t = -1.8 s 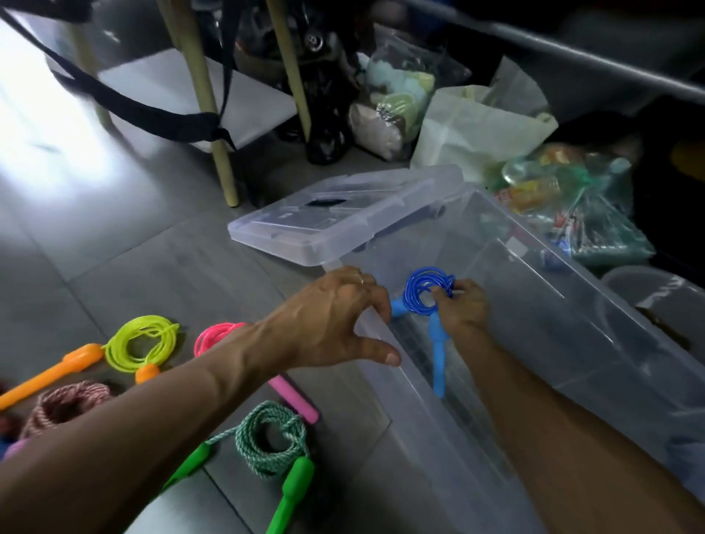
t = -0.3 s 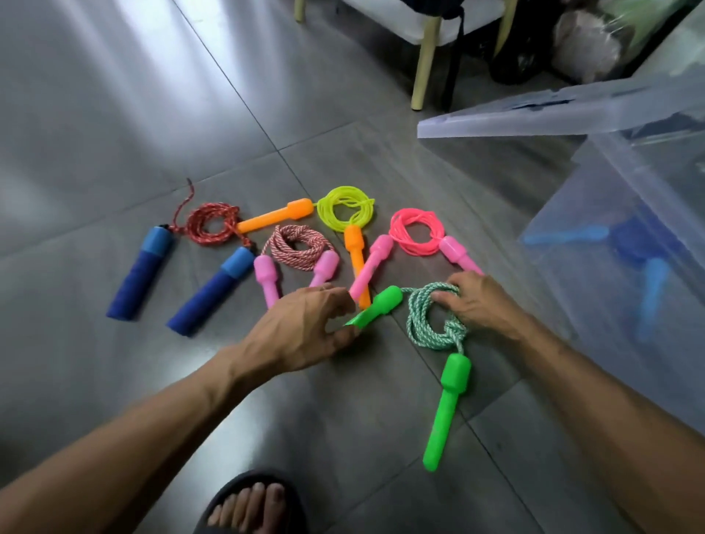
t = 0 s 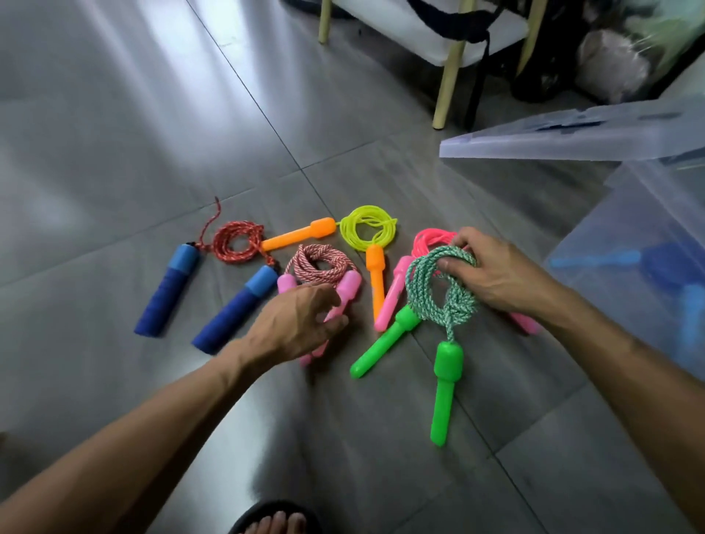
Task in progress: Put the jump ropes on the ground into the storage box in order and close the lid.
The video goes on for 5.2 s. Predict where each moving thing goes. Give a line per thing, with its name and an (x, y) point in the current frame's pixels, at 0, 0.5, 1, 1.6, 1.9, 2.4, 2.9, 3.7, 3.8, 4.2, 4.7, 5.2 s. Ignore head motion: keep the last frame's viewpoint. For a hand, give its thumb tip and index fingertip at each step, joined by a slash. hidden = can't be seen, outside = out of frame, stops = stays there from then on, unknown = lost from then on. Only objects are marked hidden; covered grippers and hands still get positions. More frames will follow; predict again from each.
green-white jump rope with green handles: (438, 297) (415, 259) (513, 226) hidden outside outside outside stops
red-white jump rope with pink handles: (322, 268) (330, 269) (403, 292) outside outside outside outside outside stops
yellow jump rope with orange handles: (367, 230) (367, 230) (367, 230) (367, 230) (367, 230) (367, 230) (367, 230) (367, 230) (367, 230) (367, 230) (370, 233) (341, 175)
left hand: (344, 316)/(333, 311) (330, 267)/(308, 252) (394, 279)/(405, 260) outside outside outside outside (604, 241)/(591, 212) (512, 253)/(495, 227) (304, 279)/(296, 266) (272, 285)/(259, 277) (250, 242)/(238, 221)
right hand: (438, 261)/(445, 256) (392, 224)/(415, 237) (502, 178)/(514, 189) unknown

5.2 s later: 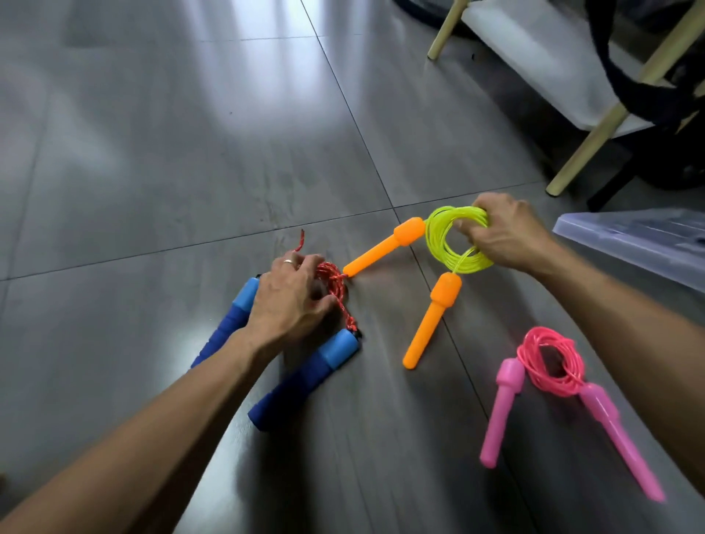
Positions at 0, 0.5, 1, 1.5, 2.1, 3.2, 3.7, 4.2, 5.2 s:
yellow jump rope with orange handles: (456, 241) (464, 242) (667, 248) hidden hidden outside stops
red jump rope with blue foam handles: (326, 286) (346, 320) (521, 378) hidden hidden outside stops
pink jump rope with pink handles: (551, 363) (551, 363) (551, 363) (551, 363) (551, 363) (551, 363) (551, 363) (551, 363) outside
left hand: (334, 297)/(322, 264) (356, 326)/(339, 308) (551, 368)/(530, 352) unknown
right hand: (455, 220)/(472, 227) (460, 220)/(480, 224) outside unknown

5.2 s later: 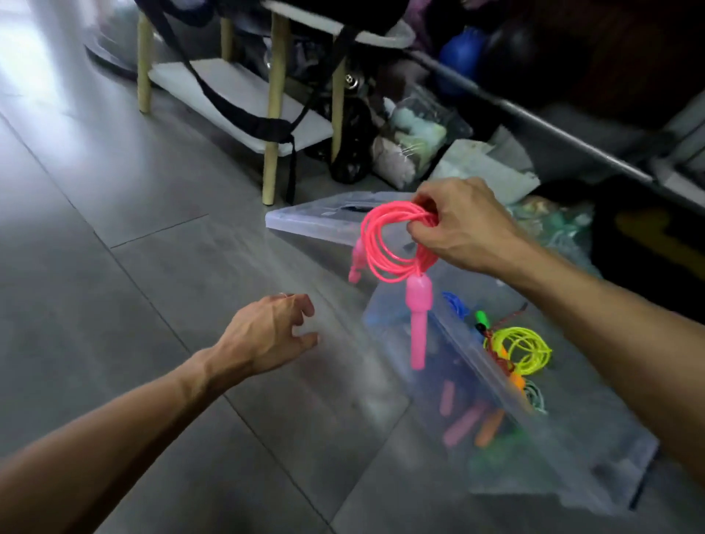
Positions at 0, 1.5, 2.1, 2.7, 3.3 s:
pink jump rope with pink handles: (398, 244) (456, 294) stops
clear plastic box lid with black handle: (347, 216) (375, 213) (392, 217) (466, 238) (454, 251)
left hand: (322, 333)/(314, 311) (408, 255)/(403, 216) (392, 248)/(402, 221) (449, 286)/(472, 256) (464, 286)/(463, 270)
right hand: (416, 222)/(418, 220) (441, 227)/(435, 201) (434, 235)/(431, 217) (548, 327)/(539, 305) (481, 242)/(489, 241)

